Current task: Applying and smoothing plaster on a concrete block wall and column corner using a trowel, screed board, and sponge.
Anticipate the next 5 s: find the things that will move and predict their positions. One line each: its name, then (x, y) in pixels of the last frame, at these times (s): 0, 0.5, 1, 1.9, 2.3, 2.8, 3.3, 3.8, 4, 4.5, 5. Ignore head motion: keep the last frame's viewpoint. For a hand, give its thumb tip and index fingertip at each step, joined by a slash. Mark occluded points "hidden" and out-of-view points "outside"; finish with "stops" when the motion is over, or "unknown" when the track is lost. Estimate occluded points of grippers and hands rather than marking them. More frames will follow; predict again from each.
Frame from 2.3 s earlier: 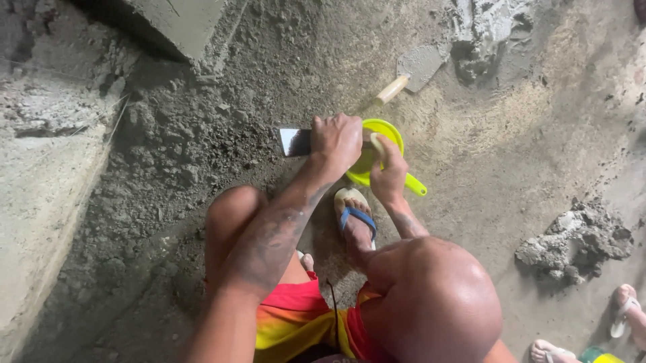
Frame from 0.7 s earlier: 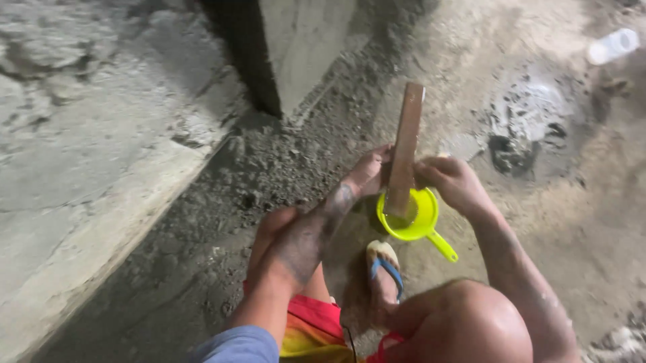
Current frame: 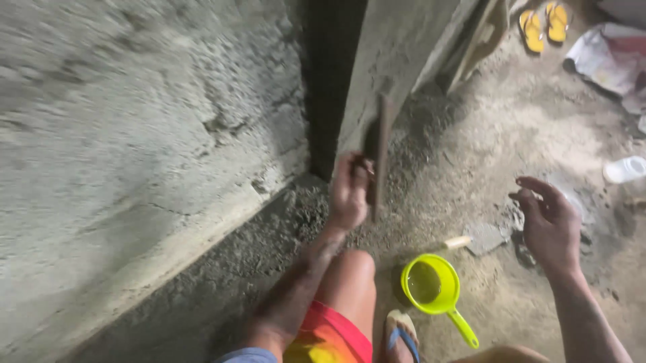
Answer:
narrow wooden hand float: (380, 158) outside hidden hidden outside outside outside hidden hidden hidden hidden
left hand: (363, 167)/(367, 159) outside outside outside outside outside outside unknown
right hand: (521, 191)/(516, 179) (515, 198)/(509, 183) (519, 194)/(511, 181) (527, 209)/(520, 197) (459, 265)/(454, 262) unknown

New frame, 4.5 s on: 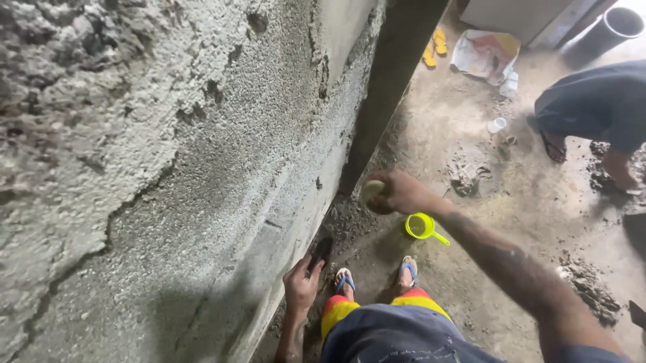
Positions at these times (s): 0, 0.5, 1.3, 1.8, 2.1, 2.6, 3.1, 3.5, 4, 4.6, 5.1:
narrow wooden hand float: (319, 257) (316, 260) (313, 266) (315, 269) (313, 277) (311, 275) (319, 273) (318, 269) (314, 263) (371, 131) (373, 118)
round yellow sponge: (376, 195) (389, 133) (360, 201) (366, 209) (367, 151) (349, 209) (372, 211) (395, 140) (368, 160) (464, 192) (531, 208)
left hand: (323, 263)/(312, 255) (322, 268)/(314, 261) (317, 272)/(307, 264) (317, 274)/(308, 268) (313, 281)/(305, 274) (314, 282)/(306, 276) (324, 279)/(314, 275) (325, 280)/(314, 276) (321, 271)/(308, 268) (374, 147)/(363, 141) (380, 126)/(368, 125)
right hand: (373, 195)/(362, 183) (384, 141)/(380, 127) (366, 196)/(361, 185) (365, 203)/(369, 197) (369, 161)/(369, 158) (348, 206)/(352, 200) (372, 209)/(378, 206) (390, 148)/(398, 148) (367, 171)/(368, 169) (467, 194)/(471, 195) (533, 206)/(541, 210)

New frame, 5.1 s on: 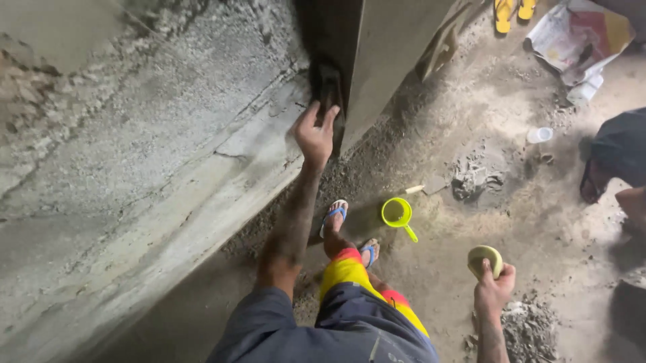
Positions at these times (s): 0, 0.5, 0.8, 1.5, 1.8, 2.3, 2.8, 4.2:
narrow wooden hand float: (330, 95) (328, 93) (328, 105) (331, 89) (319, 41) outside (317, 21) hidden
round yellow sponge: (485, 261) (481, 242) (476, 246) (470, 248) (459, 240) (457, 242) (458, 247) (415, 198)
left hand: (335, 109)/(320, 102) (335, 106)/(320, 105) (332, 112)/(324, 110) (337, 98)/(321, 93) (328, 49)/(298, 33) outside (331, 46)/(297, 26) (330, 123)/(322, 117)
right hand: (487, 261)/(494, 269) (484, 244)/(490, 250) (478, 246)/(485, 250) (470, 249)/(478, 253) (460, 242)/(468, 248) (458, 243)/(466, 249) (460, 247)/(469, 255) (416, 198)/(421, 203)

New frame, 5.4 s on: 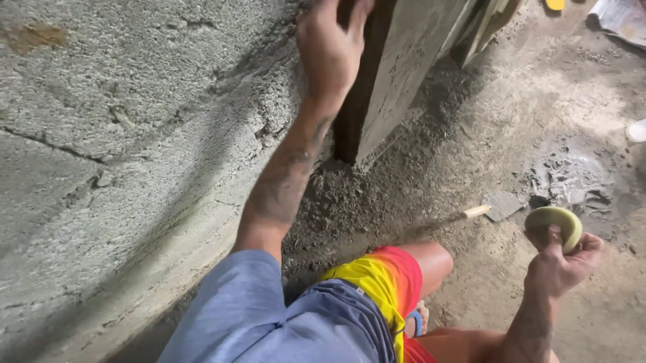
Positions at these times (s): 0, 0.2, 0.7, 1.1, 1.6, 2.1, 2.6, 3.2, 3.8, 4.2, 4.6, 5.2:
narrow wooden hand float: (353, 10) (363, 58) (361, 64) (362, 76) (361, 59) (348, 61) (348, 66) (346, 80) (347, 84) (353, 89) (353, 100) (354, 84)
round yellow sponge: (553, 228) (559, 235) (551, 235) (545, 234) (544, 233) (541, 236) (539, 235) (531, 235) (529, 235) (538, 245) (529, 245) (524, 241)
left hand: (369, 17)/(346, 1) (370, 67)/(357, 59) (370, 72)/(357, 62) (368, 84)/(359, 78) (366, 71)/(350, 62) (359, 72)/(343, 63) (355, 80)/(337, 72) (352, 90)/(337, 83) (354, 97)/(339, 89) (357, 100)/(342, 93) (359, 112)/(345, 104) (359, 94)/(343, 85)
right hand: (553, 235)/(574, 239) (558, 240)/(577, 246) (551, 242)/(568, 247) (545, 235)/(563, 243) (544, 236)/(560, 242) (541, 239)/(561, 248) (538, 239)/(557, 247) (530, 236)/(552, 243) (530, 237)/(552, 248) (538, 248)/(560, 259) (530, 246)/(554, 260) (526, 243)/(549, 254)

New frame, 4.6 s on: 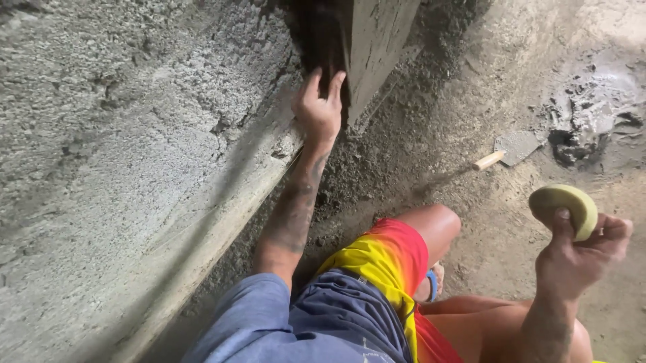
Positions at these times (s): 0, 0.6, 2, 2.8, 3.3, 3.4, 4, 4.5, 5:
narrow wooden hand float: (331, 58) (327, 38) (334, 13) (321, 59) (325, 76) (324, 62) (308, 156) (283, 224) (295, 221)
round yellow sponge: (563, 211) (557, 207) (555, 208) (545, 221) (545, 226) (550, 225) (457, 188) (351, 135) (345, 132)
left hand: (341, 73)/(321, 65) (336, 51)/(313, 41) outside (329, 67)/(310, 61) (332, 86)/(316, 80) (330, 73)/(311, 67) (314, 165)/(308, 165) (286, 229)/(281, 232) (299, 226)/(291, 224)
right hand: (564, 212)/(595, 228) (560, 208)/(588, 221) (557, 212)/(586, 222) (548, 225)/(577, 230) (549, 230)/(575, 231) (551, 227)/(571, 219) (434, 208)/(441, 189) (344, 142)/(346, 138) (333, 175)/(333, 175)

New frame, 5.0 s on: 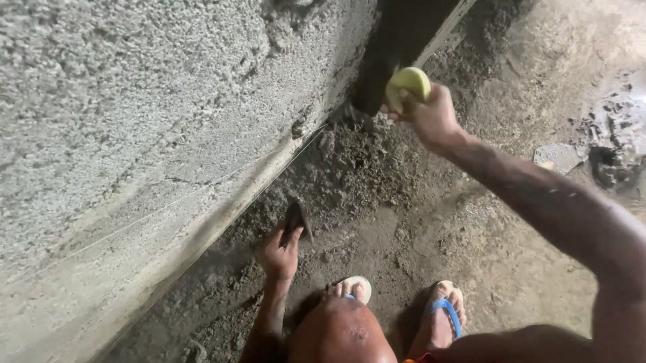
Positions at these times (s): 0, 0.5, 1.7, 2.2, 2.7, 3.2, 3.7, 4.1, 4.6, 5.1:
narrow wooden hand float: (298, 221) (305, 223) (326, 207) (401, 42) (404, 35) (398, 22) (365, 77) (375, 77) (391, 55) (379, 69)
round yellow sponge: (408, 89) (398, 129) (414, 112) (470, 213) (482, 215) (488, 218) (495, 220) (502, 224) (497, 219) (502, 221)
left hand: (303, 228)/(292, 224) (307, 231)/(297, 227) (328, 213)/(321, 208) (400, 66)/(386, 60) (412, 45)/(386, 38) (409, 26)/(374, 18) (374, 90)/(356, 83) (379, 89)/(369, 84) (396, 67)/(378, 61) (385, 81)/(369, 75)
right hand: (381, 151)/(376, 154) (382, 165)/(375, 177) (411, 105)/(410, 108) (467, 216)/(463, 208) (484, 217)/(478, 210) (491, 217)/(483, 211) (499, 220)/(490, 214) (504, 223)/(495, 216) (499, 219)/(490, 210) (503, 221)/(495, 211)

